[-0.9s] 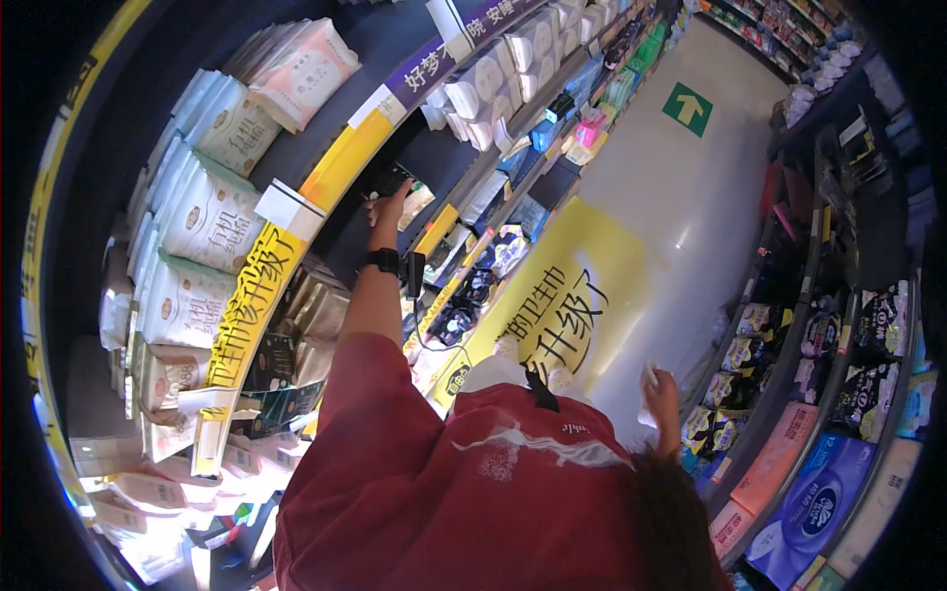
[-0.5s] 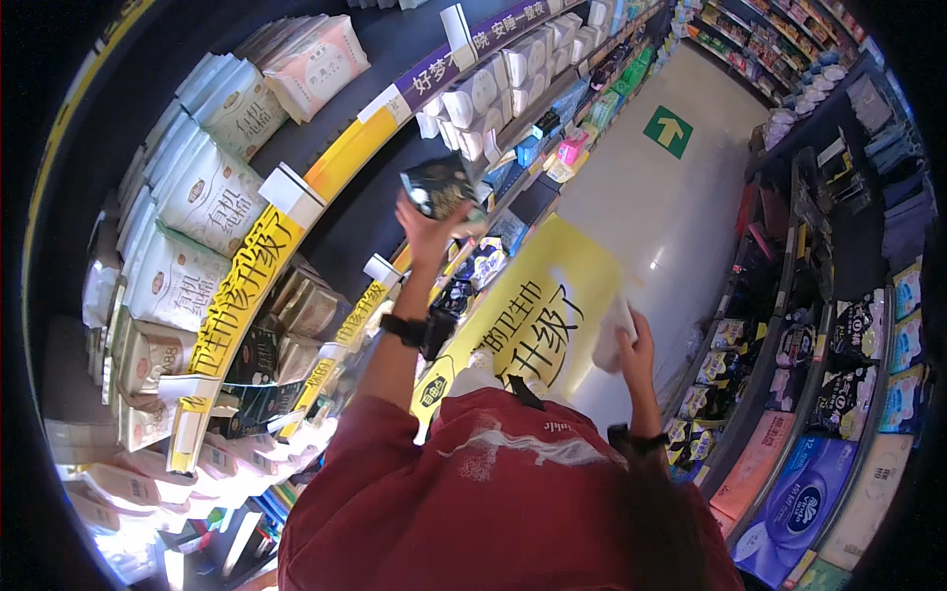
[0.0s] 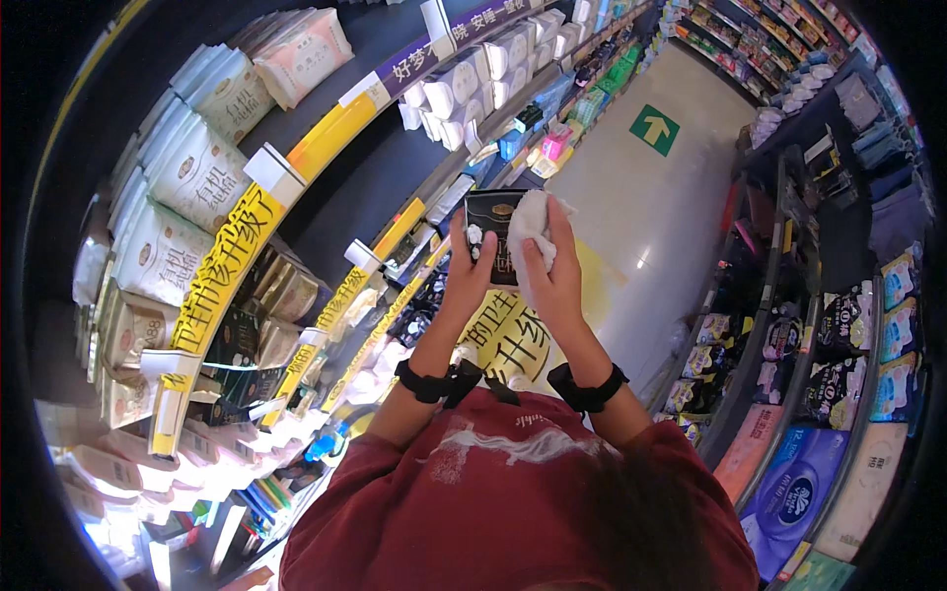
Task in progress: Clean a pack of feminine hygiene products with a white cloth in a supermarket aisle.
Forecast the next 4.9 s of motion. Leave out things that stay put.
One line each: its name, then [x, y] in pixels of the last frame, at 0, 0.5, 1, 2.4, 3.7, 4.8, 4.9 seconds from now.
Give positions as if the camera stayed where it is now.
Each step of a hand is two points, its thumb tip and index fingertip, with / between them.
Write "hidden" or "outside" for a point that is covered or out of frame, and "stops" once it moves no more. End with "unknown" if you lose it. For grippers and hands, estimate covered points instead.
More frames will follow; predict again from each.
black sanitary pad pack: [499, 236] [480, 238] [519, 264] [574, 320] [573, 356] [543, 346] [528, 336]
white cloth: [531, 236] [536, 305] [563, 283] [662, 332] [615, 350] [587, 380] [598, 385]
left hand: [492, 234]/[467, 209] [465, 237]/[443, 224] [515, 265]/[489, 238] [571, 365]/[575, 313] [588, 411]/[548, 319] [534, 373]/[521, 318] [525, 373]/[507, 316]
right hand: [530, 241]/[549, 202] [540, 309]/[547, 280] [548, 282]/[557, 251] [659, 318]/[659, 298] [609, 360]/[605, 342] [584, 395]/[588, 369] [597, 391]/[598, 371]

